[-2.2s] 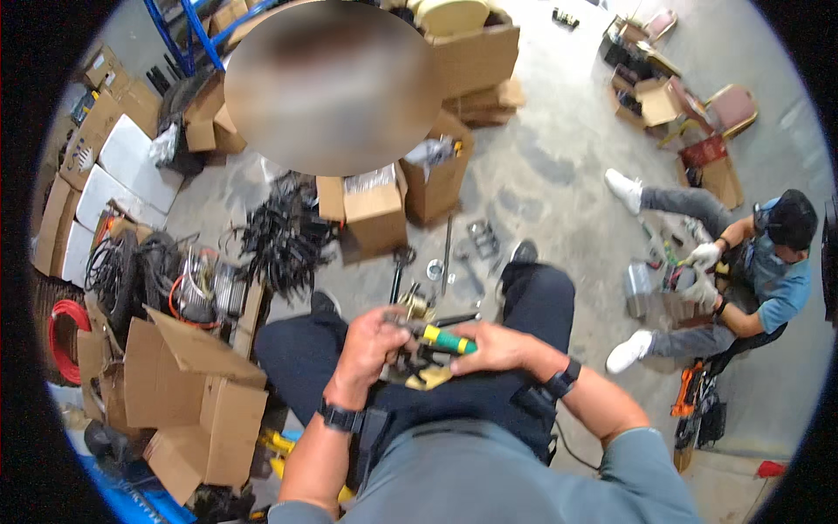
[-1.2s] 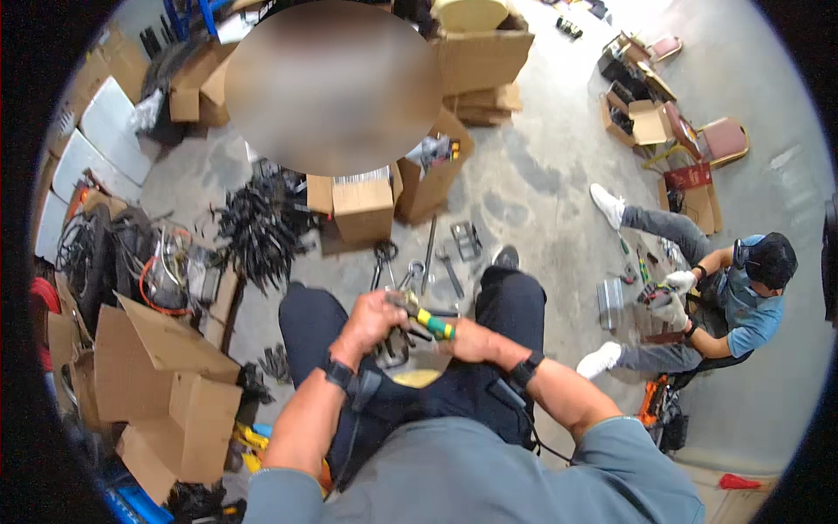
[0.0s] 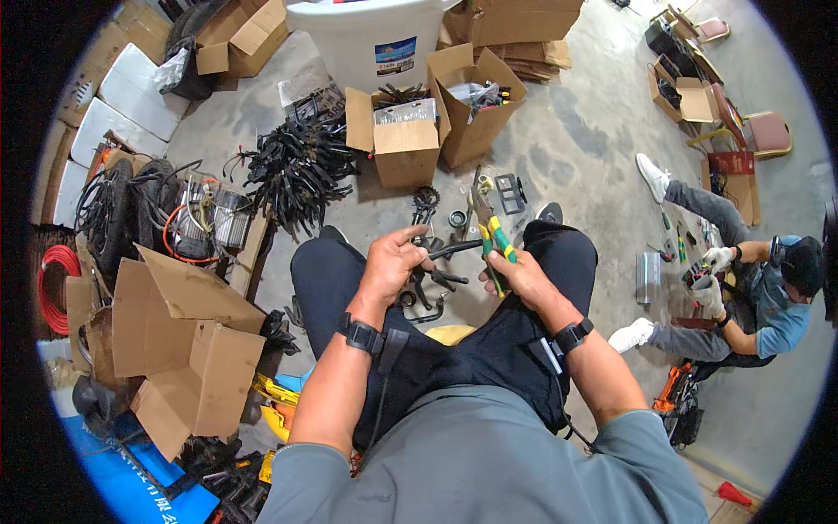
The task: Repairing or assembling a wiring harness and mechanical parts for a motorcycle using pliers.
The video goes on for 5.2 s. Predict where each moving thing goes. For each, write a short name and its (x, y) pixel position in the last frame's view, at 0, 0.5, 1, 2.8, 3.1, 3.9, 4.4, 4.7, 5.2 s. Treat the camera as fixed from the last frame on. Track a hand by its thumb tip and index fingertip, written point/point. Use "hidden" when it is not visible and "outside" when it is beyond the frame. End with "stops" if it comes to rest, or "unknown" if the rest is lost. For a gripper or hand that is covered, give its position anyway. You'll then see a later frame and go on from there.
green and yellow pliers: (490, 229) (476, 225) (451, 244) (461, 225) stops
wire-tied bundle of black brake levers: (431, 263) (412, 252) (397, 240) (439, 121) (449, 118) (462, 107) stops
left hand: (425, 251)/(425, 230) (392, 242)/(393, 230) (384, 254)/(384, 245) (377, 109)/(381, 103) (390, 110)/(388, 111) (412, 121)/(412, 116) (432, 161)/(439, 139) (443, 162)/(456, 141) (446, 155)/(453, 143)
right hand: (490, 254)/(486, 263) (478, 248)/(484, 249) (461, 267)/(468, 254) (459, 112)/(458, 111) (468, 104)/(466, 105) (488, 90)/(484, 90) (495, 87)/(491, 87) stops

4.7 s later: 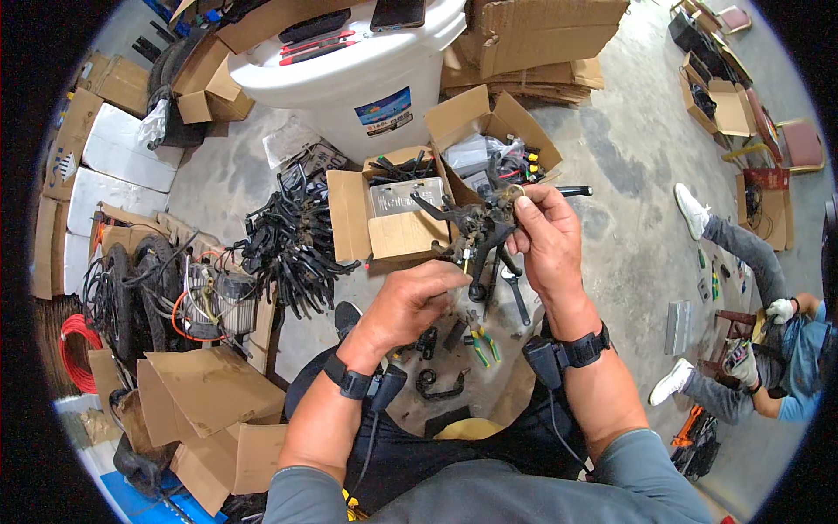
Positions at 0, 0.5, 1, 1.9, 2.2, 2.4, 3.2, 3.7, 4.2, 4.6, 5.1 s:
wire-tied bundle of black brake levers: (484, 225) (482, 226) (456, 243) (451, 244) (451, 240) (458, 242) (459, 238) (449, 247) (451, 252) (439, 260) (440, 267)
left hand: (452, 304)/(467, 280) (455, 296)/(464, 280) (426, 255)/(429, 247) (434, 252)/(435, 248) (417, 235)/(416, 233) (414, 244)/(413, 244) (414, 238)/(417, 236) (417, 254)/(415, 250) (418, 249)/(419, 248) (421, 246)/(422, 240) (427, 248)/(431, 246)
right hand: (522, 198)/(517, 196) (521, 198)/(515, 198) (485, 239)/(485, 233) (471, 248)/(471, 241) (468, 236)/(467, 232) (472, 234)/(470, 229) (478, 231)/(475, 227) (465, 247)/(463, 239) (472, 238)/(471, 233) (439, 250)/(438, 247) (434, 245)/(429, 232)

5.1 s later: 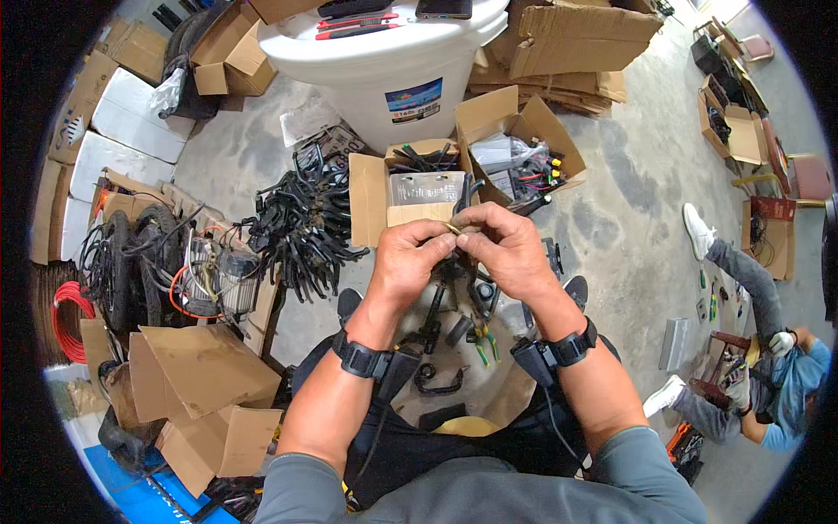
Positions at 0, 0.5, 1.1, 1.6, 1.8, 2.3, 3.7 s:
wire-tied bundle of black brake levers: (463, 262) (465, 260) (468, 257) (473, 249) (467, 247) (463, 243) (470, 252)
left hand: (452, 242)/(456, 240) (460, 234)/(466, 235) (463, 232)/(469, 233) (457, 223)/(460, 226) (454, 224)/(457, 225) (449, 233)/(449, 229) (453, 234)/(452, 228)
right hand: (460, 239)/(457, 226) (471, 236)/(472, 225) (476, 232)/(471, 231) (491, 226)/(489, 222) (489, 240)/(488, 236) (465, 254)/(467, 249) (475, 249)/(470, 257)

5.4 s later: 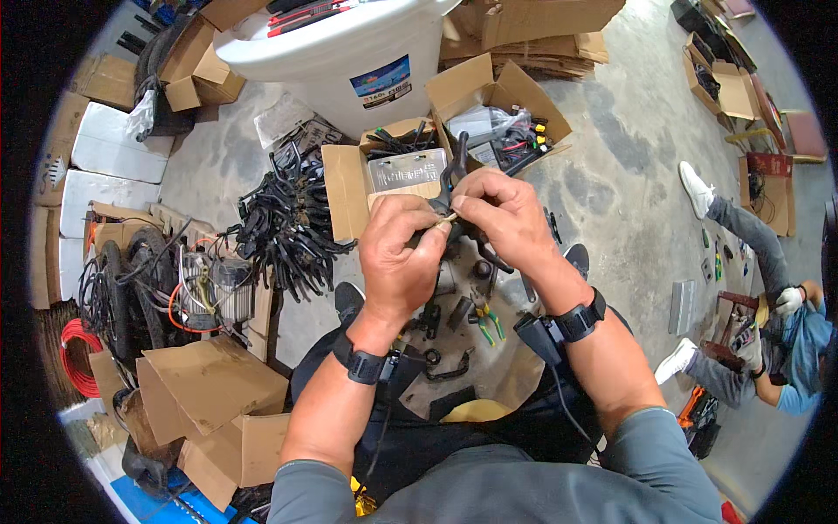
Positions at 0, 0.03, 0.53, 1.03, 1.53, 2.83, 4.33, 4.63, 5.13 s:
wire-tied bundle of black brake levers: (454, 215) (455, 215) (472, 223) (453, 229) (450, 240) (439, 286) (430, 239) (446, 245) (450, 254)
left hand: (441, 227)/(435, 222) (441, 227)/(435, 222) (444, 234)/(437, 231) (436, 218)/(434, 218) (433, 222)/(433, 217) (426, 318)/(422, 318) (413, 208)/(415, 205) (432, 210)/(436, 206) (452, 217)/(451, 202)
right hand: (457, 205)/(462, 209) (459, 204)/(464, 207) (479, 183)/(485, 190) (470, 187)/(460, 196) (457, 210)/(462, 203) (451, 298)/(447, 301) (436, 202)/(433, 205) (446, 216)/(445, 209) (454, 210)/(445, 203)

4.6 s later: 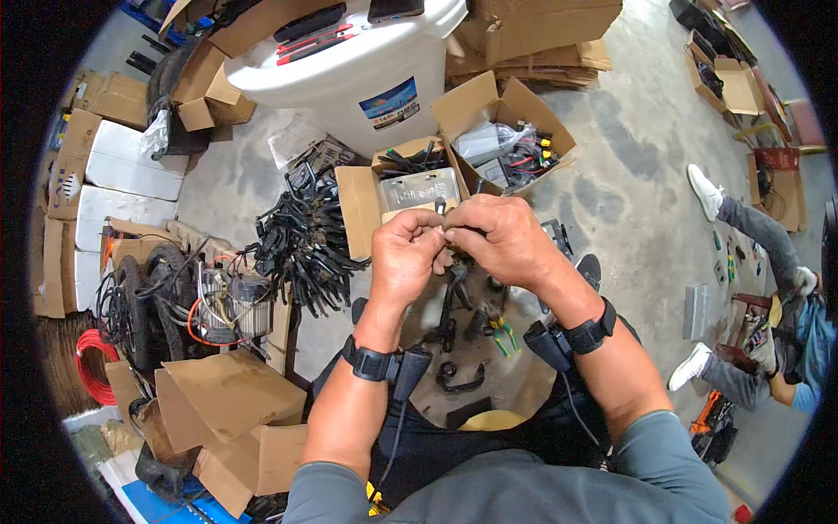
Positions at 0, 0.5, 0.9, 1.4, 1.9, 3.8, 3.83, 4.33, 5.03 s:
left hand: (442, 229)/(445, 224) (461, 235)/(459, 220) (454, 230)/(453, 222) (461, 238)/(460, 232) (457, 237)/(450, 234) (446, 228)/(458, 213) (446, 228)/(459, 212) (448, 223)/(467, 206) (441, 227)/(445, 215)
right hand: (454, 235)/(453, 228) (462, 229)/(453, 222) (467, 219)/(456, 205) (470, 227)/(477, 223) (468, 235)/(476, 233) (470, 226)/(459, 229) (469, 224)/(457, 225) (460, 225)/(446, 217) (452, 227)/(444, 226)

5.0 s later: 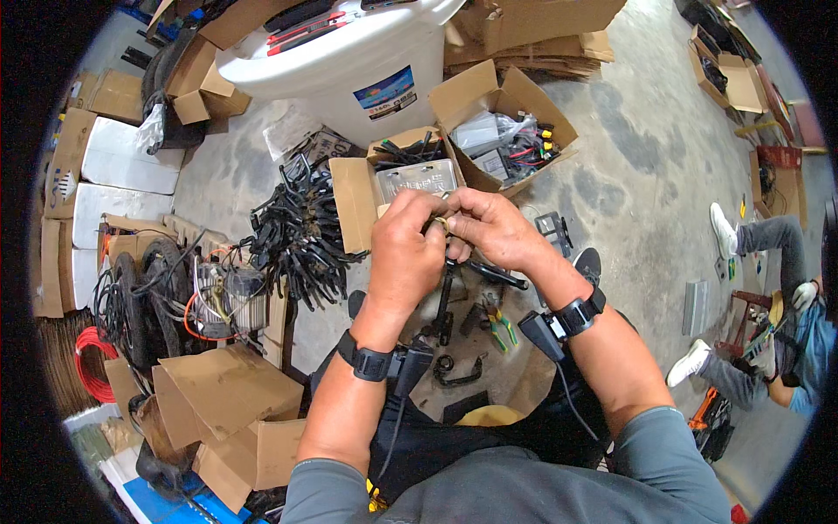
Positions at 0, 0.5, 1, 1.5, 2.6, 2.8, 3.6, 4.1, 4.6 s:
left hand: (438, 221)/(442, 210) (429, 217)/(429, 211) (431, 233)/(418, 232) (422, 246)/(413, 244) (443, 240)/(440, 231) (449, 242)/(443, 232) (453, 246)/(452, 238) (465, 254)/(461, 249) (457, 246)/(445, 239)
right hand: (449, 221)/(441, 220) (451, 219)/(444, 219) (458, 225)/(457, 220) (470, 231)/(467, 224) (462, 239)/(459, 234) (462, 234)/(463, 227) (464, 231)/(461, 222) (476, 249)/(469, 244) (472, 237)/(474, 232)

